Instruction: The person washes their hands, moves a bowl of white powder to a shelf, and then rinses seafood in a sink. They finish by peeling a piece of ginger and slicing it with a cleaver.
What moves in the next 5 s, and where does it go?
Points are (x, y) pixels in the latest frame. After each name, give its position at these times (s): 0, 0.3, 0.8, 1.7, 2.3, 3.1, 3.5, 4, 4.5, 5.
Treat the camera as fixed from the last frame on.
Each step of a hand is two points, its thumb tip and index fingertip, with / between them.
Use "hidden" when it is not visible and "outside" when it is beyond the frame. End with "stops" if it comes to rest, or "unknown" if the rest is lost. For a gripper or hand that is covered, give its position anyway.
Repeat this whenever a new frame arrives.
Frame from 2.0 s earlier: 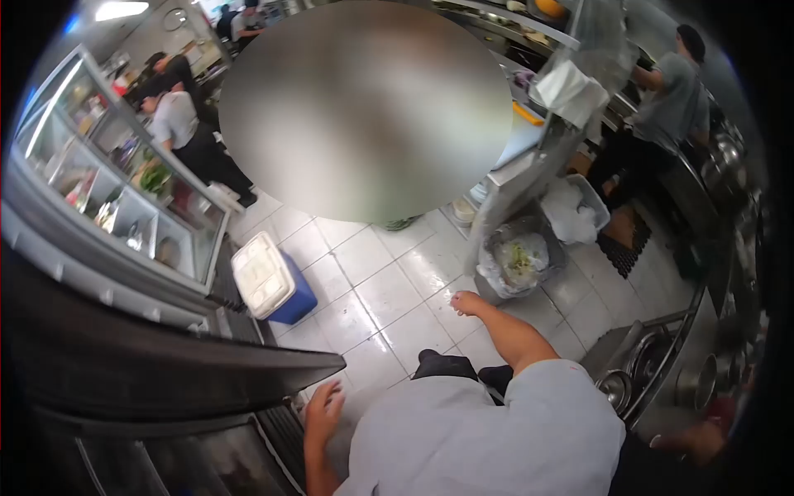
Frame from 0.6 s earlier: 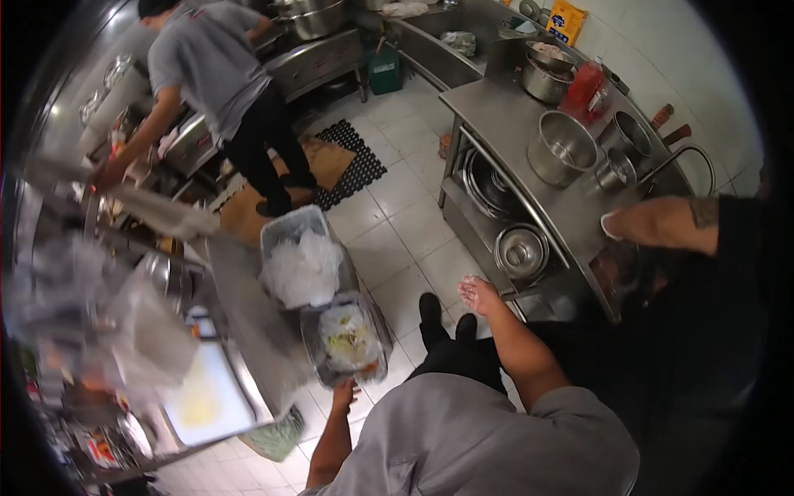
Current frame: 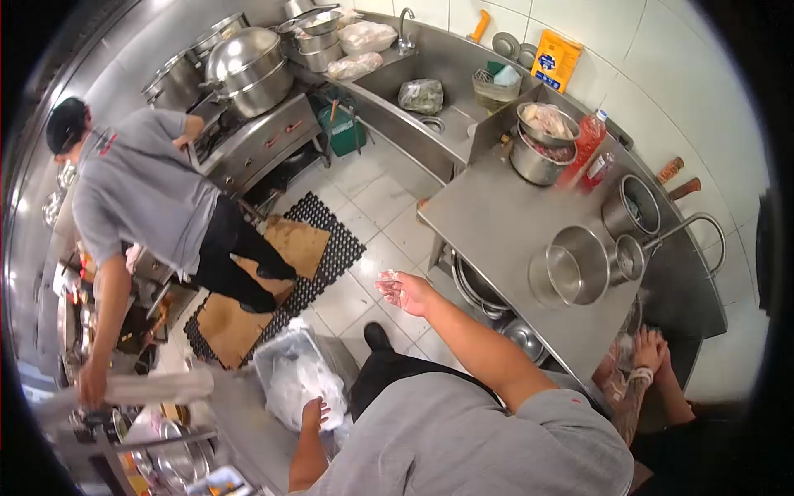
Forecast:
left hand: (320, 398)/(322, 400) (290, 284)/(292, 291) (359, 99)/(363, 106) (409, 37)/(410, 33) (403, 27)/(411, 32) (416, 23)/(427, 29) (417, 29)/(426, 35) (419, 45)/(428, 50) (427, 55)/(428, 62) (406, 54)/(410, 56)
right hand: (393, 273)/(383, 275) (402, 191)/(393, 193) (422, 119)/(412, 117) (414, 44)/(414, 45) (424, 28)/(418, 31) (419, 31)/(425, 35) (426, 41)/(424, 40) (408, 37)/(418, 39) (408, 59)/(409, 58) (415, 99)/(421, 99)

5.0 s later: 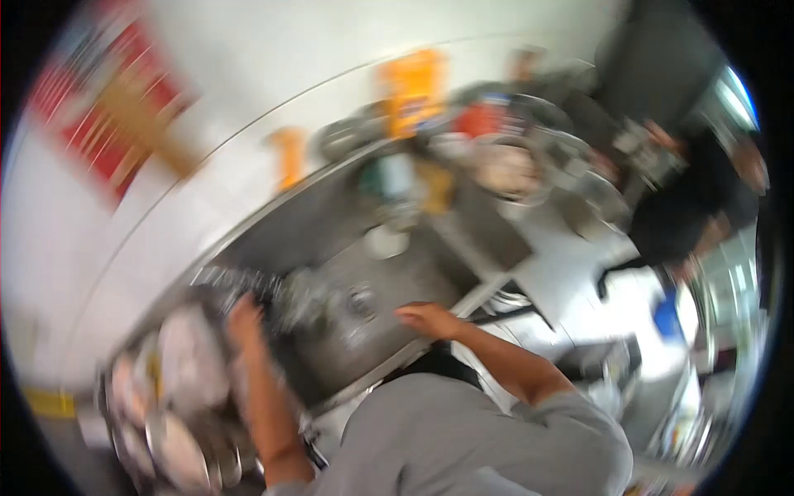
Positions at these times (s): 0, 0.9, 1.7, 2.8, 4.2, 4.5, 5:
long white cloth towel: (664, 474) (664, 474) (664, 474) hidden (704, 437) (709, 420) (689, 407)
left hand: (247, 304)/(251, 299) (310, 307)/(305, 305) (636, 344)/(637, 341) (684, 418)/(683, 423) (685, 413)/(680, 419) (679, 407)/(681, 406) (662, 398)/(667, 379)
right hand: (405, 322)/(398, 313) (556, 415)/(558, 412) (630, 422)/(627, 421) (690, 432)/(686, 439) (688, 413)/(689, 419) (700, 409)/(699, 402) (679, 400)/(674, 390)

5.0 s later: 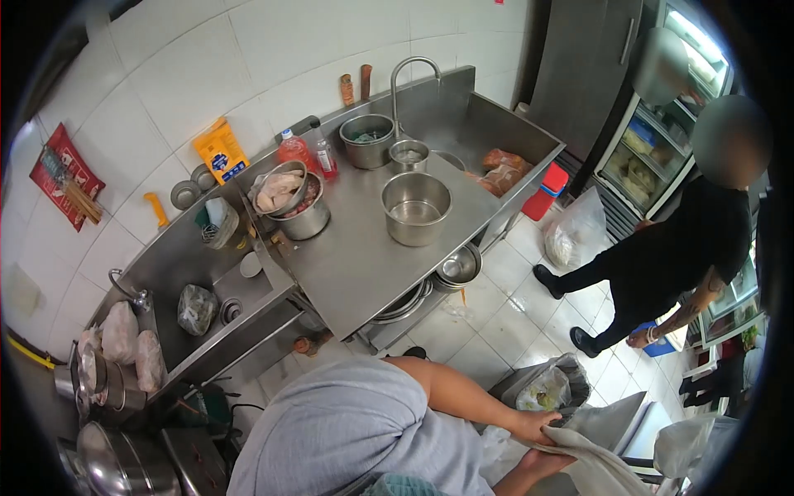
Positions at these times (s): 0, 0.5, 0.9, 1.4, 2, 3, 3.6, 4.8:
long white cloth towel: (602, 467) (599, 457) (576, 472) (588, 454) (581, 475) (591, 480) (584, 466) (581, 460)
left hand: (544, 449)/(563, 420) (522, 415)/(531, 404) (375, 238)/(367, 214) (365, 216)/(354, 174) (368, 222)/(358, 177) (356, 232)/(357, 189) (359, 231)/(357, 193) (357, 212)/(347, 206)
right hand: (580, 455)/(577, 436) (586, 443)/(582, 424) (594, 468)/(595, 453) (592, 462)/(592, 447) (587, 474)/(586, 458) (592, 473)/(593, 458) (587, 469)/(588, 454) (583, 467)/(584, 453)

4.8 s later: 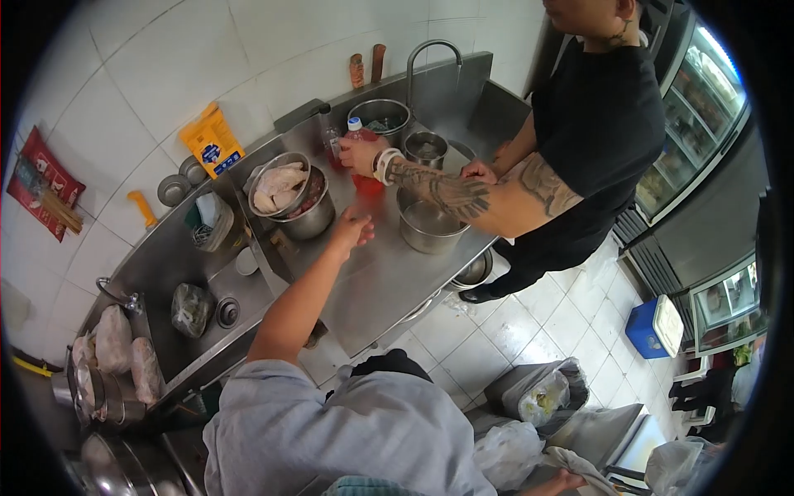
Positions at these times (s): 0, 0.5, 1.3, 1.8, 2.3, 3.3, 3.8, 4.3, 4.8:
long white cloth towel: (581, 471) (585, 477) outside outside outside outside hidden hidden hidden
left hand: (370, 217)/(357, 207) (400, 188)/(388, 168) (497, 380)/(501, 363) (416, 360)/(408, 353) (463, 357)/(457, 352) (559, 317)/(556, 313) (617, 297)/(611, 295) (601, 255)/(593, 253) (655, 295)/(651, 295)
right hand: (582, 478)/(583, 464) (586, 482)/(587, 468) outside/(572, 493) (499, 462)/(492, 459) (504, 451)/(501, 449) (516, 427)/(510, 428) (621, 343)/(617, 344) (585, 385)/(580, 387) (641, 358)/(636, 358)

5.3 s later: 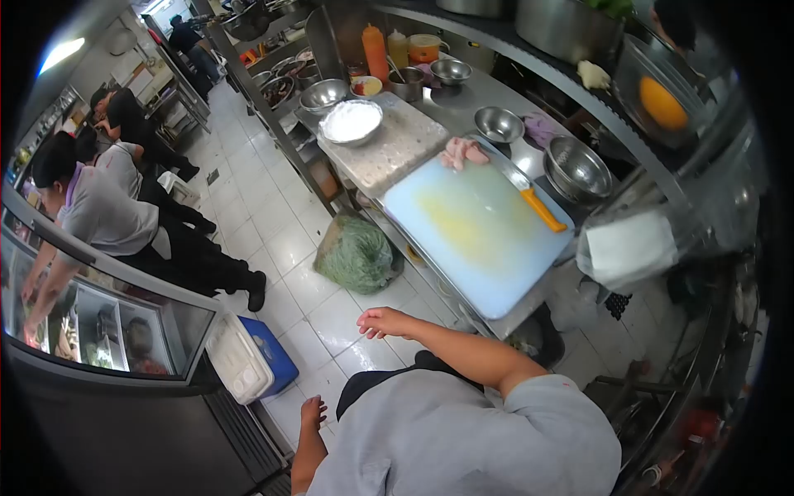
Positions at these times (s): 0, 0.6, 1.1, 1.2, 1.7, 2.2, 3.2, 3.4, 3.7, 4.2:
shallow metal bowl with white powder: (351, 123) (351, 123) (349, 120) (340, 123) (246, 164) (259, 138) (287, 132) stops
left hand: (320, 397)/(321, 398) (291, 221)/(298, 223) (329, 134)/(336, 139) (319, 137)/(327, 141) (234, 181)/(241, 183) (228, 161)/(234, 164) (226, 210)/(232, 215) (226, 214)/(231, 219) stops
right hand: (363, 320)/(362, 325) (336, 193)/(333, 195) (332, 163)/(331, 163) (334, 167)/(330, 169) (252, 178)/(249, 185) (259, 148)/(258, 151) (293, 125)/(298, 124) stops

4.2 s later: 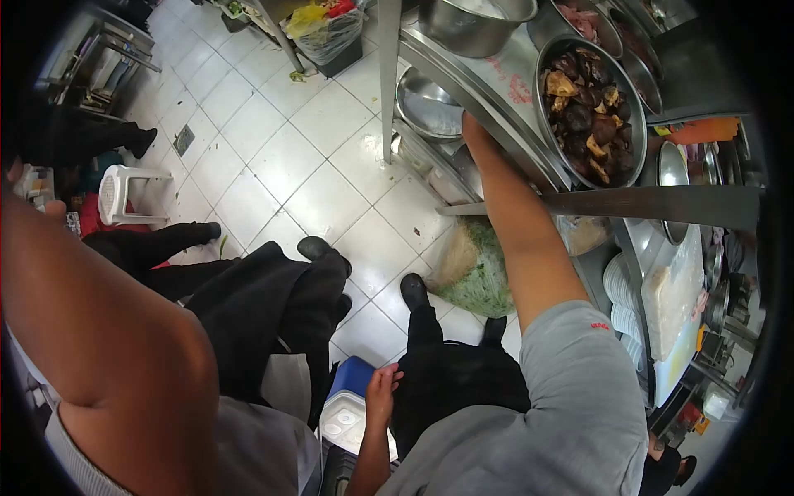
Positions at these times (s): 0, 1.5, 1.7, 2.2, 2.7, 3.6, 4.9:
shallow metal bowl with white powder: (440, 118) (450, 120) (443, 131) (575, 364) (593, 441) (620, 451) outside
left hand: (388, 370)/(397, 369) (402, 366)/(408, 364) (429, 363)/(430, 359) (507, 392)/(498, 384) (601, 436)/(616, 415) (674, 417)/(684, 401) (649, 462)/(649, 459)
right hand: (472, 104)/(480, 95) (467, 129)/(471, 125) (442, 165)/(442, 166) (555, 378)/(547, 373) (570, 444)/(567, 440) (602, 455)/(602, 452) outside

